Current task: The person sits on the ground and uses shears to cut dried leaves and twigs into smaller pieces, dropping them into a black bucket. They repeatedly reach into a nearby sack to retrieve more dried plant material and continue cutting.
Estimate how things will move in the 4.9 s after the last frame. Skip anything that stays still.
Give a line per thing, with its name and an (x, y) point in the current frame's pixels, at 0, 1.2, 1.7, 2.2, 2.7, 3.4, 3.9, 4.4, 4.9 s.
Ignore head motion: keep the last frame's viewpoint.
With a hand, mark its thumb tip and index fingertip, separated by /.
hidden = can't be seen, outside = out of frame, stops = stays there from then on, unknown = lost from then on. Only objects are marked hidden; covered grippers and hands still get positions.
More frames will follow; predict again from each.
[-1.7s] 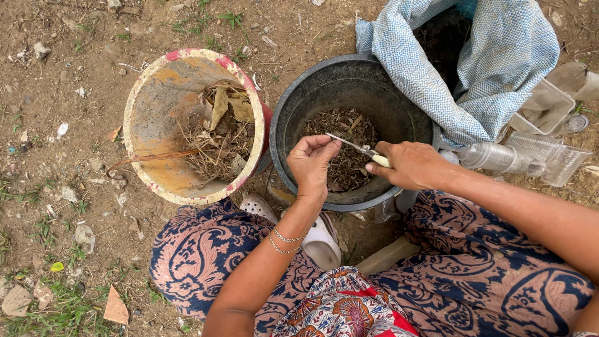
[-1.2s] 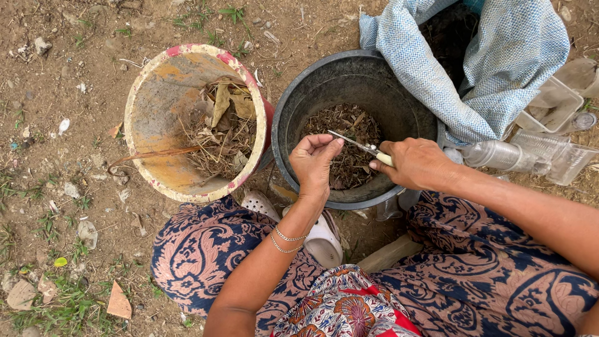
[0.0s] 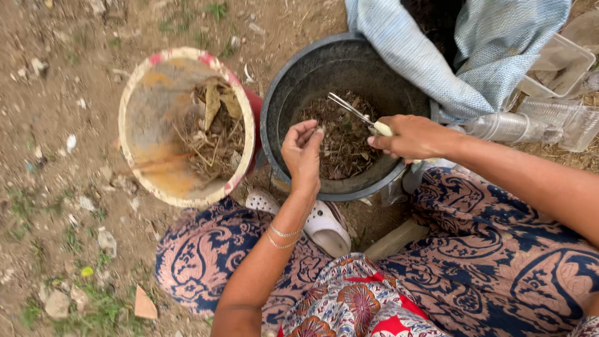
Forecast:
shears with cream handles: (371, 124) (472, 48) (466, 52) (464, 52) (458, 51) (380, 104) (365, 159) (360, 149) (364, 141)
clump of dried leaves and twigs: hidden hidden hidden hidden hidden (287, 130) (297, 131) (303, 132) (312, 129)
left hand: (320, 132)/(316, 126) (422, 4)/outside (410, 12)/(416, 7) (413, 15)/outside (434, 6)/outside (268, 133)/(267, 121) (292, 133)/(277, 117) (303, 139)/(293, 118) (313, 136)/(304, 118)
right hand: (373, 144)/(385, 147) (461, 57)/(460, 63) (454, 62)/(454, 67) (453, 63)/(458, 64) (441, 63)/(446, 72) (383, 133)/(386, 101) (358, 177)/(371, 174) (350, 169)/(369, 144) (355, 159)/(368, 143)

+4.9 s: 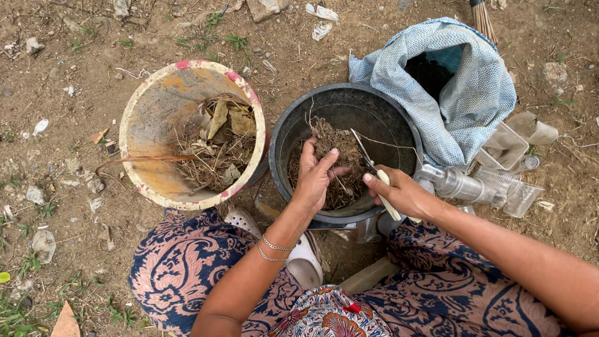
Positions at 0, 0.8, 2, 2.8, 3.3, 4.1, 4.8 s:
shears with cream handles: (372, 166) (371, 169) (374, 168) (375, 175) (374, 174) (371, 179) (367, 173)
clump of dried leaves and twigs: (333, 145) (332, 148) (340, 155) (315, 138) (311, 139) (306, 143) (316, 144)
left hand: (335, 150)/(326, 135) (332, 150)/(331, 137) (337, 154)/(335, 137) (313, 140)/(304, 126) (311, 141)/(300, 129) (309, 142)/(292, 134) (320, 146)/(308, 136)
right hand: (366, 178)/(372, 169) (365, 181)/(372, 171) (364, 178)/(375, 188) (373, 183)/(366, 198) (371, 182)/(370, 199) (370, 189)/(366, 203) (361, 186)/(376, 201)

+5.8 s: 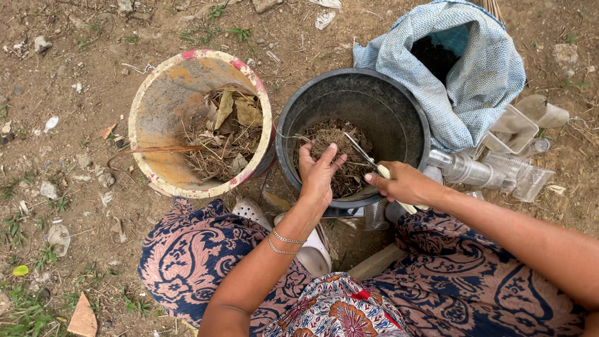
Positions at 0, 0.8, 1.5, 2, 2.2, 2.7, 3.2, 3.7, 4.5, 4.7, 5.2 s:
shears with cream handles: (374, 164) (376, 161) (379, 158) (379, 156) (378, 155) (381, 155) (382, 153) (382, 157) (379, 157) (380, 156) (384, 155)
clump of dried leaves and twigs: (328, 144) (334, 145) (336, 141) (339, 144) (340, 146) (343, 150) (343, 147) (344, 148) (347, 152) stops
left hand: (334, 145)/(318, 141) (339, 149)/(325, 140) (336, 144)/(326, 129) (340, 146)/(330, 132) (341, 147)/(331, 133) (342, 149)/(336, 133) (341, 148)/(332, 131) (348, 151)/(334, 130) (346, 154)/(344, 133) (346, 153)/(345, 133) (349, 153)/(348, 137)
right hand: (366, 178)/(384, 189) (368, 175)/(383, 175) (375, 172)/(387, 162) (377, 172)/(388, 157) (378, 172)/(389, 154) (381, 169)/(395, 156) (380, 168)/(399, 159) (379, 170)/(392, 161) (377, 173)/(387, 160) (378, 172)/(388, 161) (382, 172)/(396, 164)

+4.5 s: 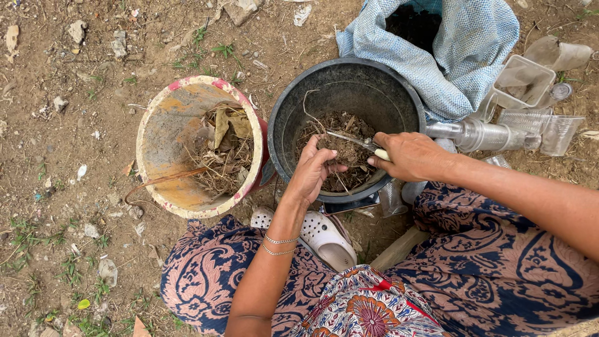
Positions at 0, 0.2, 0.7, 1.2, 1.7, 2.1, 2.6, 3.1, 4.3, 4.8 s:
clump of dried leaves and twigs: (337, 148) (338, 147) (337, 148) (338, 150) (340, 155) (342, 157) (344, 160) (341, 152) stops
left hand: (334, 151)/(331, 129) (334, 150)/(332, 129) (337, 149)/(335, 132) (334, 148)/(327, 132) (338, 156)/(328, 137) (340, 157)/(336, 144) (348, 164)/(342, 146) (344, 157)/(338, 147) (338, 154)/(333, 141) (338, 153)/(325, 139)
right hand: (371, 162)/(381, 146) (372, 161)/(382, 147) (376, 160)/(391, 149) (376, 160)/(390, 145) (373, 165)/(384, 148) (373, 165)/(387, 148) (372, 165)/(387, 152) (379, 160)/(396, 149) (376, 160)/(389, 149) (372, 162)/(387, 147)

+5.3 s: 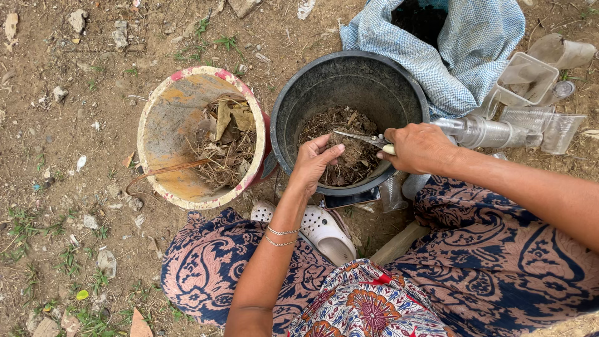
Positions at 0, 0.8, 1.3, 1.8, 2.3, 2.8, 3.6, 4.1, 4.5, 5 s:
clump of dried leaves and twigs: (343, 148) (346, 144) (337, 133) (337, 138) (342, 143) (346, 148) (349, 153) (349, 150) (351, 151) (335, 136)
left hand: (343, 147)/(330, 133) (347, 146)/(338, 131) (333, 135)/(322, 123) (336, 139)/(331, 126) (342, 144)/(338, 127) (346, 146)/(345, 130) (350, 150)/(349, 139) (348, 149)/(340, 134) (350, 152)/(347, 139) (334, 138)/(329, 133)

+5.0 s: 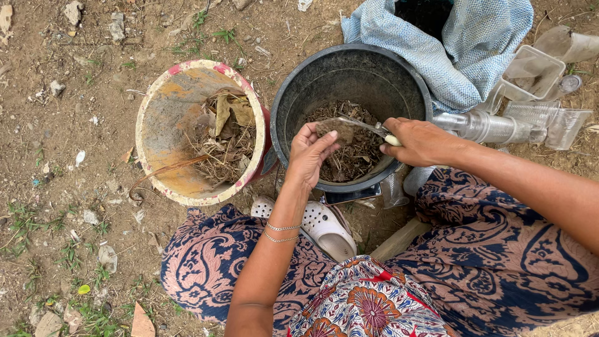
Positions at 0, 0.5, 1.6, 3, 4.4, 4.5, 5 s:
left hand: (334, 133)/(328, 127) (335, 133)/(330, 126) (331, 131)/(325, 125) (333, 132)/(330, 124) (338, 136)/(335, 136) stops

